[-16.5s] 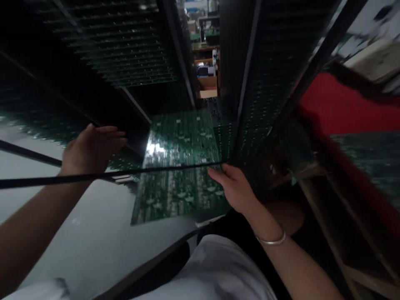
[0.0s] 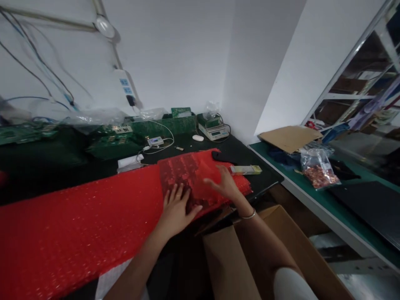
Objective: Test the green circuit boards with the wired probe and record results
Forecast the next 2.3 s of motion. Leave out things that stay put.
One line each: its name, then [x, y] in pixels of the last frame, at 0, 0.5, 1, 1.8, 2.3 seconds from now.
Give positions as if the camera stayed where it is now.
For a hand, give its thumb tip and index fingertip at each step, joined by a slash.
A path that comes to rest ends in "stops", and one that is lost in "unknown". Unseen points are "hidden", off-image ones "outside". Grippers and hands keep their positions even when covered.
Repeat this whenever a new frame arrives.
black smartphone: [222, 157] [222, 157] [224, 152] [241, 153] [244, 153]
left hand: [195, 205]/[187, 187] [210, 214]/[199, 187] [222, 168]/[219, 170] [234, 174]/[227, 175] [175, 166]/[163, 165]
right hand: [207, 179]/[213, 168] [229, 162]/[229, 161] [233, 162]/[229, 150] [245, 166]/[248, 148] [245, 165]/[248, 147]

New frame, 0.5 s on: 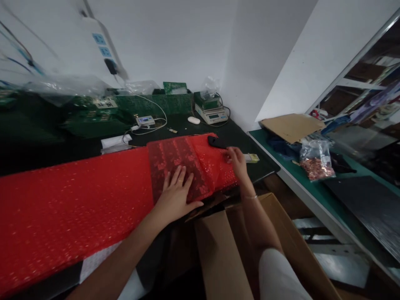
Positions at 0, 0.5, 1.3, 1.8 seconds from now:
black smartphone: [218, 142] [221, 137] [238, 140] [242, 140]
left hand: [201, 201]/[192, 174] [217, 155]/[214, 157] [230, 162]/[221, 162] [165, 149]/[151, 148]
right hand: [225, 149]/[225, 147] [229, 149]/[225, 136] [242, 153]/[247, 135] [242, 153]/[247, 134]

